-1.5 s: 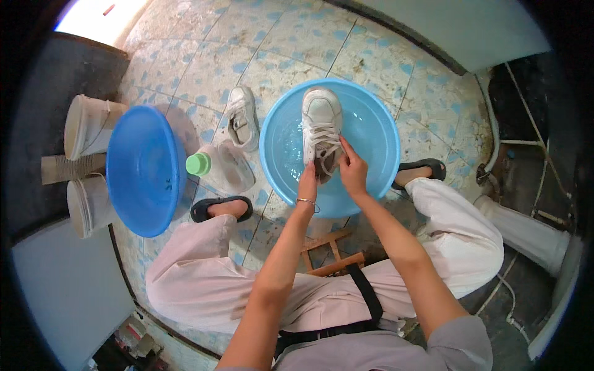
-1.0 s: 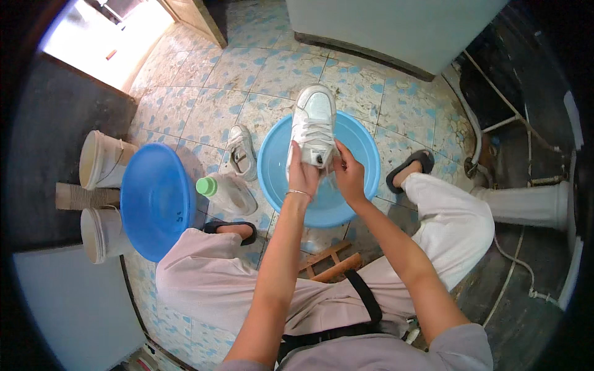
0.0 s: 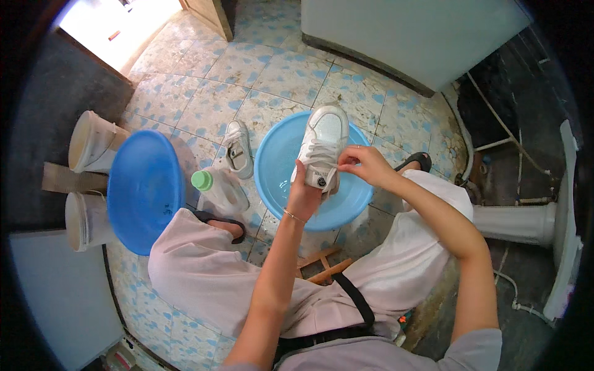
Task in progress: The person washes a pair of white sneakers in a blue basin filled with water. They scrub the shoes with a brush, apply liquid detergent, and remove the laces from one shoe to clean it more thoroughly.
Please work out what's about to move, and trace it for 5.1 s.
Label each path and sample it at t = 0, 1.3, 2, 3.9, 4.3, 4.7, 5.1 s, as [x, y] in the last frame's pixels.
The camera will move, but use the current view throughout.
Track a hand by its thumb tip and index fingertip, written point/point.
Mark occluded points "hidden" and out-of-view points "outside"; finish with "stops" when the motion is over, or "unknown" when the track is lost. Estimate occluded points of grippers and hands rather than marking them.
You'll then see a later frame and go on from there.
white sneaker: [323, 147] [315, 119] [325, 129] [327, 153] [307, 148] [311, 158] [309, 164]
white shoelace: [325, 158] [332, 126] [354, 129] [344, 148] [325, 166] [316, 158] [316, 160]
left hand: [296, 159]/[318, 150] [291, 138]/[309, 131] [299, 144]/[317, 137] [300, 162]/[318, 157] [276, 157]/[299, 150] [302, 163]/[320, 159] [308, 165]/[320, 164]
right hand: [342, 168]/[346, 166] [354, 125]/[361, 121] [374, 110]/[381, 113] [351, 133]/[358, 147] [364, 157]/[373, 153] [327, 171]/[324, 166] [328, 165]/[329, 161]

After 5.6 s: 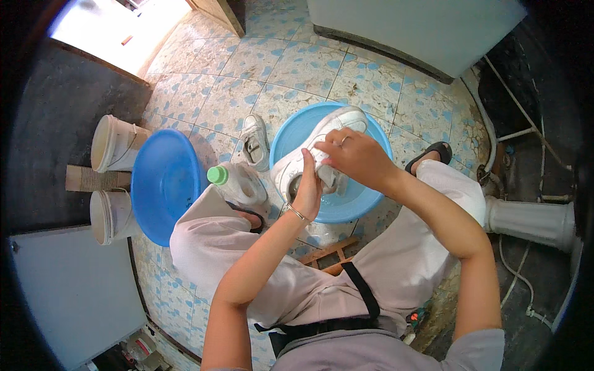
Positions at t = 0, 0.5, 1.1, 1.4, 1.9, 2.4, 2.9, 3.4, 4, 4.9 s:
white sneaker: [316, 148] [333, 153] [321, 162] [327, 163] [312, 169] [334, 158] [317, 129] [300, 109] [317, 117] [322, 115]
white shoelace: [320, 151] [348, 146] [347, 152] [347, 155] [337, 178] [346, 130] [337, 156] [310, 131] [318, 129] [325, 123]
left hand: [309, 150]/[329, 149] [319, 152]/[338, 149] [320, 157]/[335, 157] [322, 159]/[336, 162] [320, 160]/[334, 161] [317, 153]/[333, 151] [278, 138]/[302, 129] [261, 125]/[297, 111] [278, 133]/[313, 122] [304, 138]/[323, 127]
right hand: [330, 155]/[326, 147] [358, 123]/[353, 110] [344, 158]/[341, 156] [353, 133]/[347, 121] [338, 169]/[333, 160] [365, 113]/[365, 105] [362, 208]/[362, 210] [337, 212]/[335, 214] [335, 147]/[341, 141] [345, 139]/[351, 136]

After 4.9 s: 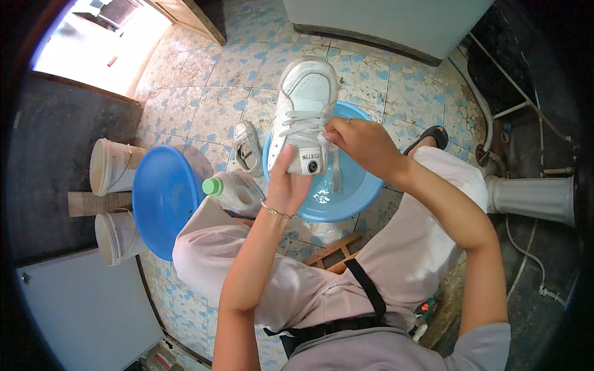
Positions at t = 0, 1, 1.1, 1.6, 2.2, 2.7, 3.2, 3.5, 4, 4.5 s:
white sneaker: [303, 116] [308, 112] [311, 115] [305, 118] [315, 123] [301, 120] [293, 125] [299, 124] [297, 127] [311, 126]
white shoelace: [307, 124] [312, 125] [317, 127] [312, 124] [342, 112] [304, 132] [334, 119] [342, 115] [315, 148] [304, 146]
left hand: [287, 143]/[306, 128] [312, 152]/[313, 129] [315, 154]/[315, 132] [308, 157]/[305, 133] [314, 162]/[313, 139] [305, 158]/[301, 134] [293, 160]/[292, 140] [301, 160]/[301, 137] [300, 163]/[298, 142] [280, 145]/[312, 135]
right hand: [329, 138]/[336, 134] [334, 135]/[343, 135] [341, 136]/[348, 134] [336, 132]/[349, 139] [371, 81]/[380, 89] [323, 139]/[333, 155] [393, 75]/[401, 82] [413, 61]/[419, 69] [369, 120]/[374, 117] [319, 149]/[305, 139]

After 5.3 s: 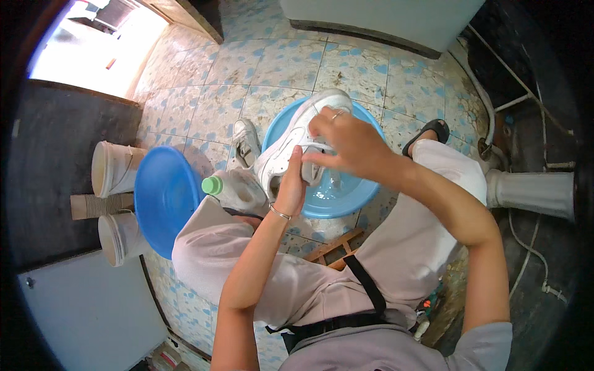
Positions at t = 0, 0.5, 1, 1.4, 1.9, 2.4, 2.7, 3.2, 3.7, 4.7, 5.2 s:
white sneaker: [299, 141] [314, 133] [309, 145] [317, 145] [312, 150] [313, 147] [320, 147] [307, 133] [294, 120] [303, 123] [308, 123]
white shoelace: [316, 146] [317, 126] [321, 153] [341, 143] [332, 179] [336, 145] [364, 99] [311, 142] [303, 134] [306, 129] [311, 129]
left hand: [295, 146]/[312, 142] [288, 145]/[309, 136] [310, 152]/[327, 153] [301, 148]/[320, 143] [312, 152]/[328, 152] [300, 145]/[318, 142] [302, 146]/[321, 145] [267, 142]/[301, 131] [243, 141]/[290, 119] [267, 141]/[304, 124] [281, 137]/[314, 126]
right hand: [312, 153]/[320, 133] [337, 108]/[347, 130] [320, 155]/[323, 142] [349, 126]/[362, 143] [325, 156]/[329, 144] [336, 128]/[344, 143] [368, 87]/[358, 106] [333, 173]/[342, 171] [326, 151]/[329, 144] [334, 138]/[333, 133] [340, 127]/[340, 119]

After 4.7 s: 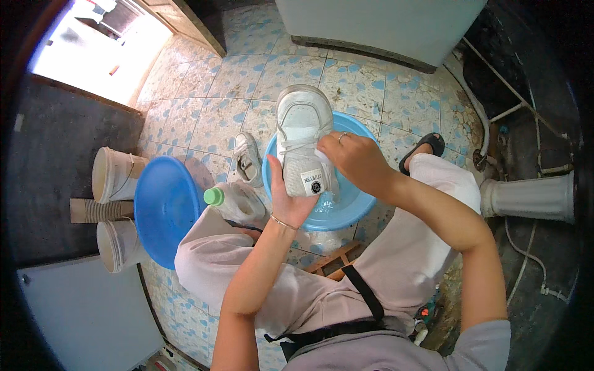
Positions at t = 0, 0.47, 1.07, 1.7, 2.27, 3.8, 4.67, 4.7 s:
white sneaker: [303, 139] [308, 139] [306, 134] [305, 142] [307, 149] [327, 143] [318, 161] [317, 163]
white shoelace: [306, 145] [311, 144] [306, 136] [311, 151] [313, 159] [324, 142] [316, 147] [312, 148]
left hand: [269, 155]/[305, 139] [283, 151]/[314, 141] [240, 160]/[304, 133] [293, 175]/[310, 152] [278, 161]/[305, 145] [339, 171]/[332, 166] [326, 178]/[320, 174] [324, 178]/[317, 174]
right hand: [333, 153]/[332, 148] [339, 142]/[339, 135] [331, 143]/[334, 135] [331, 155]/[334, 150] [336, 156]/[342, 154] [337, 138]/[347, 139] [335, 139]/[330, 133] [335, 142]/[328, 137]

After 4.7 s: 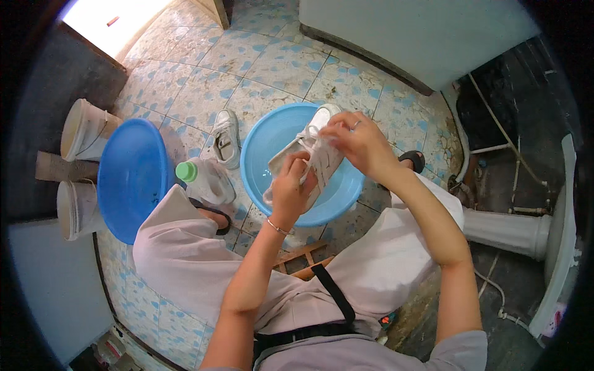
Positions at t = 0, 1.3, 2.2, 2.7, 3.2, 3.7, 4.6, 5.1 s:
white sneaker: [310, 155] [311, 174] [311, 176] [306, 166] [299, 166] [315, 170] [315, 145] [314, 131]
white shoelace: [311, 139] [316, 162] [314, 163] [318, 144] [334, 127] [381, 112] [336, 128] [342, 121]
left hand: [314, 172]/[309, 167] [311, 193]/[308, 186] [308, 195]/[304, 187] [314, 176]/[313, 164] [305, 171]/[307, 155] [317, 181]/[321, 164] [312, 185]/[308, 183] [252, 140]/[288, 137]
right hand: [336, 138]/[330, 131] [332, 171]/[326, 161] [354, 141]/[349, 128] [334, 155]/[332, 147] [373, 108]/[375, 105] [427, 83]/[421, 86] [341, 132]/[350, 112] [351, 125]/[360, 97]

